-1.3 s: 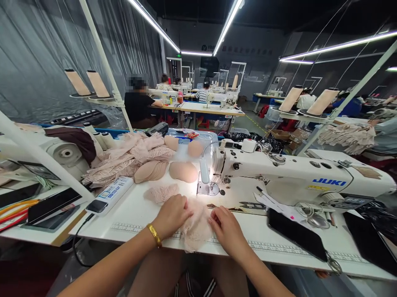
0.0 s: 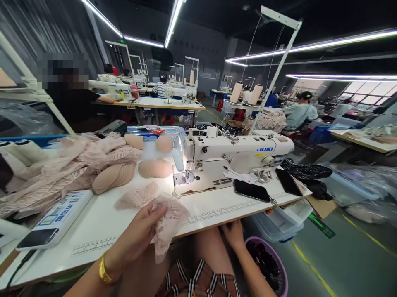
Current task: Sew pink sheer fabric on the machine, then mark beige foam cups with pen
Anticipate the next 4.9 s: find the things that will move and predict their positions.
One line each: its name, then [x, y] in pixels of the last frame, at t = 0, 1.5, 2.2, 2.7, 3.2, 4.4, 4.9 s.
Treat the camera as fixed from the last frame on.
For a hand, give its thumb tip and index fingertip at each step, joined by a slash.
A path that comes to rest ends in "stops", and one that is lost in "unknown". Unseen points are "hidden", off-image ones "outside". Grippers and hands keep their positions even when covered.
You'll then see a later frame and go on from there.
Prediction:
pink sheer fabric piece: [167, 221] [163, 195] [163, 195] [163, 195] [163, 195] [174, 175] [179, 175]
beige foam cup: [154, 168] [154, 169] [173, 190] [170, 192] [171, 194] [175, 196] [180, 192]
left hand: [169, 205]/[172, 206] [151, 170]/[149, 175] [165, 189]/[161, 191] unknown
right hand: [220, 217]/[224, 215] [183, 188]/[185, 190] [187, 187]/[185, 185] [185, 190]/[186, 185] [185, 194]/[186, 185] [187, 190]/[181, 194] [195, 188]/[186, 192]

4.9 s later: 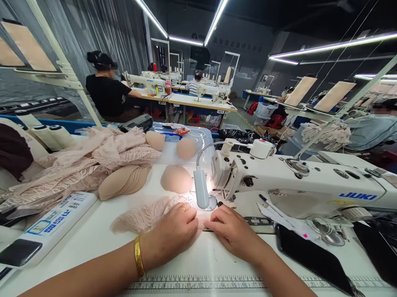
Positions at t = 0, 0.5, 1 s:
left hand: [195, 222]/[189, 233] [197, 223]/[196, 231] [200, 218]/[197, 225]

